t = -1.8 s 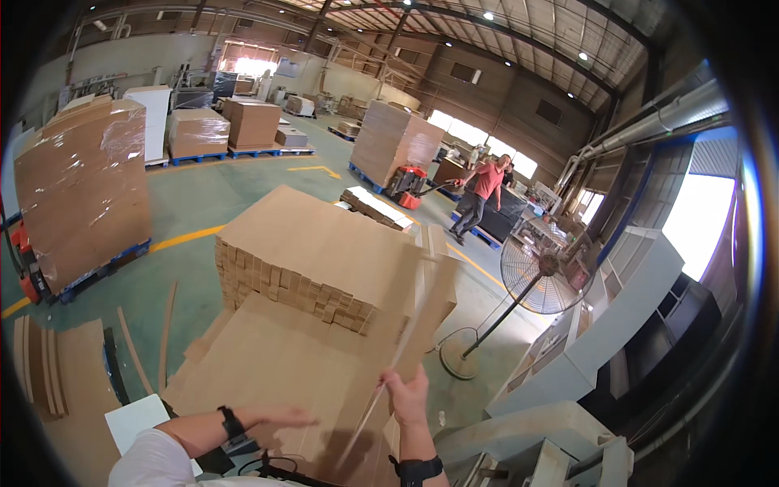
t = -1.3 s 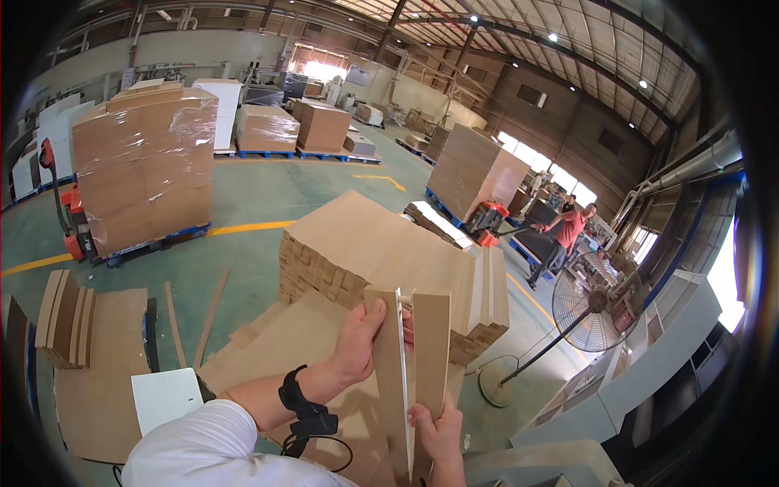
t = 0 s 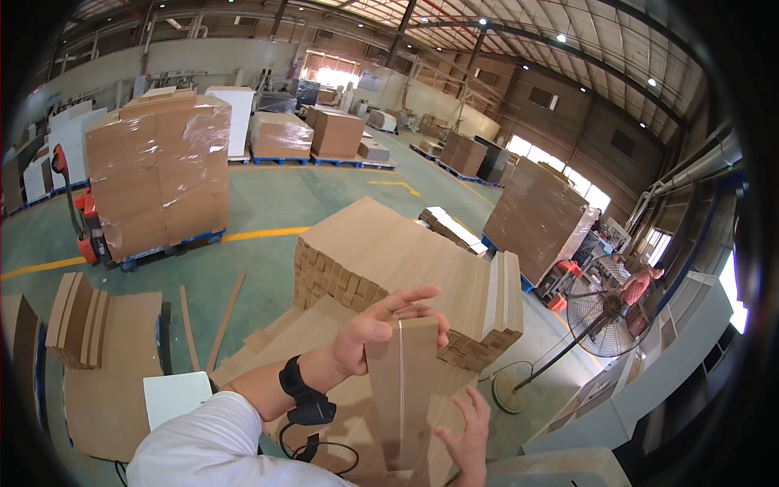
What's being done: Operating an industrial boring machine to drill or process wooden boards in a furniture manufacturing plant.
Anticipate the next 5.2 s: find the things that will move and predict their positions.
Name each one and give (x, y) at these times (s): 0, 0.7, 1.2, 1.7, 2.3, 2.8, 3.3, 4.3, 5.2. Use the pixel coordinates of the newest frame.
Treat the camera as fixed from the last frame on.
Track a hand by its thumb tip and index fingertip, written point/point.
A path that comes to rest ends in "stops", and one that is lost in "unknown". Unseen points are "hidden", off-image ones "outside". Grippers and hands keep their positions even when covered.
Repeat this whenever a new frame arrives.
long wooden strip with white edge: (385, 392) (405, 367) (405, 405) (376, 393) (353, 385) (349, 403) (358, 407) (406, 367) (340, 379)
long wooden strip with white edge: (419, 392) (428, 355) (440, 399) (406, 385) (371, 380) (367, 399) (375, 400) (457, 410) (502, 468)
left hand: (388, 335)/(440, 294) (383, 297)/(396, 281) (322, 279)/(322, 275) (305, 289)/(312, 287) (364, 406)/(366, 402) (362, 461)/(366, 466) (357, 395)/(364, 399) (411, 313)/(410, 314) (279, 347)/(285, 350)
right hand: (427, 428)/(459, 399) (416, 444)/(465, 414) (447, 460)/(484, 435) (450, 472)/(479, 450) (382, 448)/(387, 457) (375, 450)/(377, 459) (385, 455)/(390, 460) (444, 428)/(457, 427) (504, 463)/(500, 464)

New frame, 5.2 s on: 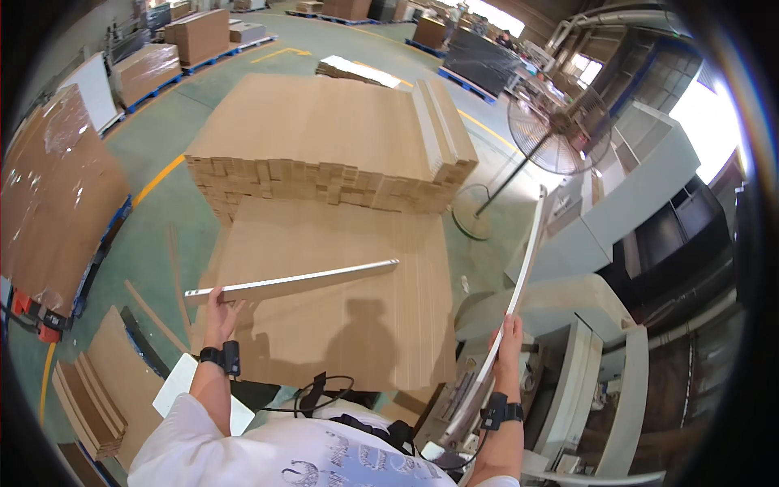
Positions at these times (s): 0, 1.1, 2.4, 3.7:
long wooden strip with white edge: (295, 284) (289, 272) (428, 362) outside
long wooden strip with white edge: (509, 323) (462, 367) outside outside
left hand: (218, 288)/(226, 287) (202, 282)/(208, 281) (367, 244)/(369, 252) outside
right hand: (508, 316)/(504, 317) (453, 375)/(463, 376) (459, 426)/(478, 423) outside

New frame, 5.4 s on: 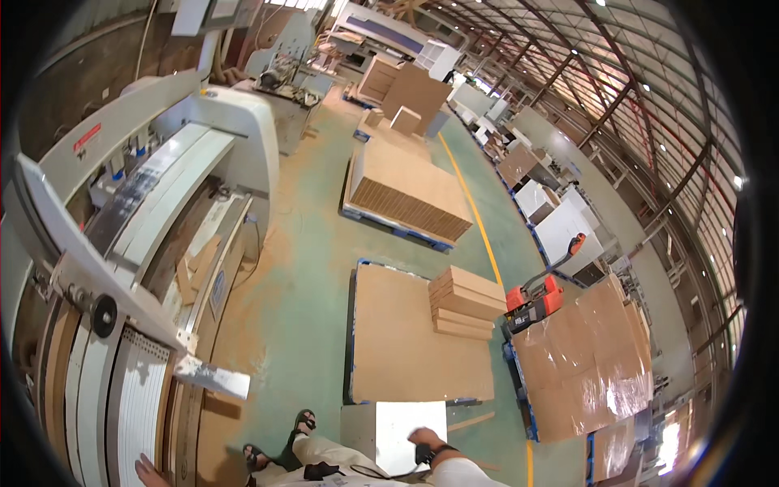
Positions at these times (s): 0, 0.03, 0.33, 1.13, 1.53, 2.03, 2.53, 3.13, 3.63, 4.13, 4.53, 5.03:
left hand: (149, 466)/(146, 464) (153, 464)/(144, 460) (200, 410)/(186, 400) (341, 279)/(334, 279) (485, 310)/(481, 312) (464, 302)/(459, 305) (433, 333)/(422, 332) (431, 330)/(424, 331) (441, 324)/(433, 323) (401, 323)/(396, 324) (408, 332)/(404, 331) (419, 319)/(420, 323)
right hand: (406, 440)/(410, 438) (409, 441)/(413, 440) (412, 444)/(410, 446) (483, 392)/(480, 393) (510, 373)/(505, 375) (520, 356)/(519, 360) (497, 342)/(498, 343) (482, 341)/(482, 340) (492, 337)/(493, 336) (495, 330)/(491, 332) (492, 332)/(487, 336) (496, 336)/(490, 340)

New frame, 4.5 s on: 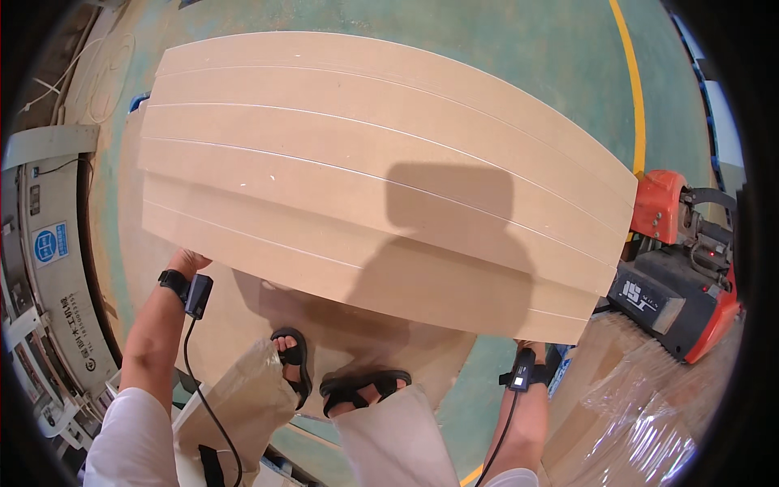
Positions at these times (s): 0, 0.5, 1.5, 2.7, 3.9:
stack of white-edged wooden boards: (354, 310) (352, 318) hidden (52, 417) (70, 378)
left hand: (218, 247)/(222, 237) (204, 236)/(222, 237) unknown
right hand: (537, 300)/(522, 295) (526, 331)/(508, 324) unknown

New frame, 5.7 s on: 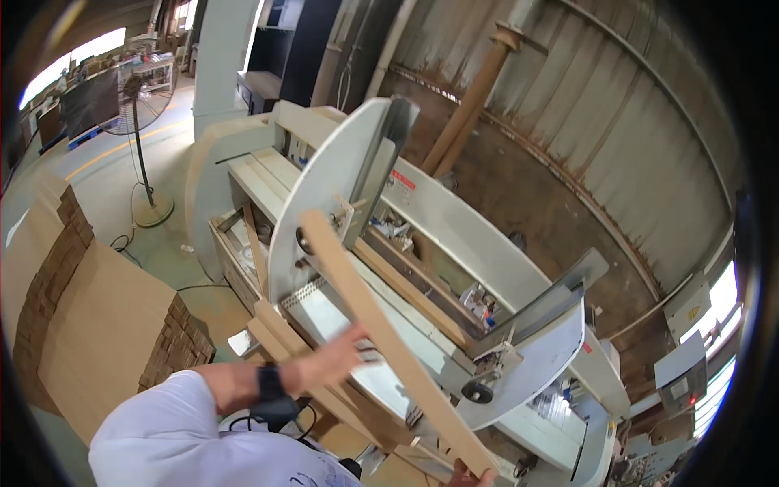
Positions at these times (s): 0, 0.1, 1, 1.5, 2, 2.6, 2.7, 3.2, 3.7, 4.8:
small bunch of wooden boards: (392, 347) (411, 334) (504, 218) (434, 272) (434, 290) (416, 283) stops
small bunch of wooden boards: hidden hidden hidden hidden hidden hidden hidden (304, 333) (373, 324) (482, 189)
left hand: (364, 325)/(376, 330) (400, 328)/(406, 329) (489, 203)/(480, 198) (410, 254)/(419, 231) (400, 270)/(392, 271) (269, 315)/(268, 314) (277, 307)/(273, 311) (281, 293)/(276, 295) (367, 335)/(373, 331) (494, 208)/(491, 185)
right hand: (494, 471)/(486, 458) (515, 467)/(507, 453) outside outside outside (407, 440)/(401, 439) (409, 443)/(406, 441) (414, 396)/(410, 394) (445, 473)/(436, 464) outside

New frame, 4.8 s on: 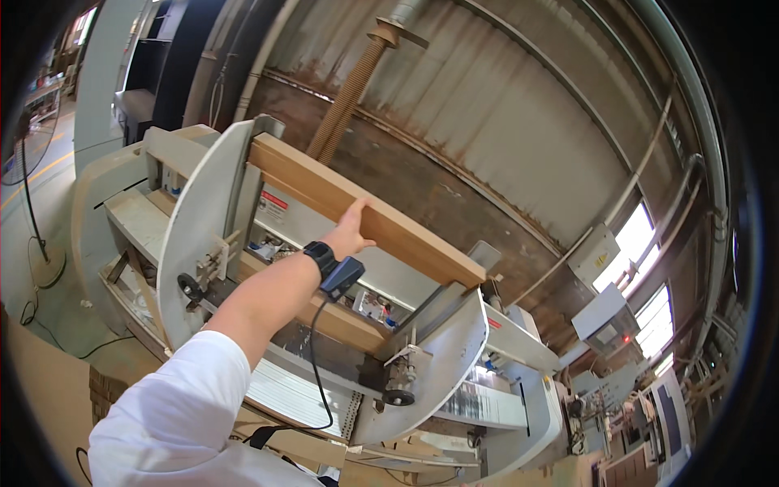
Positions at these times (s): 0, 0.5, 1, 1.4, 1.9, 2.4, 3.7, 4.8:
stack of white-edged wooden boards: (278, 441) (278, 441) (278, 441) (249, 428) (252, 442) (255, 421) (263, 351) (374, 205)
small bunch of wooden boards: (365, 213) (339, 279) (325, 291) stops
left hand: (379, 229)/(374, 204) (342, 279)/(338, 270) (292, 370)/(292, 379) (231, 429)/(238, 432) (234, 434)/(237, 435) (238, 413)/(244, 423) (203, 318)/(225, 315) (366, 173)/(358, 184)
right hand: outside/(479, 485) outside/(443, 480) (428, 486)/(419, 478) (390, 464)/(378, 461) (353, 465)/(350, 467) (348, 448)/(349, 451) (396, 436)/(399, 415) (467, 268)/(454, 263)

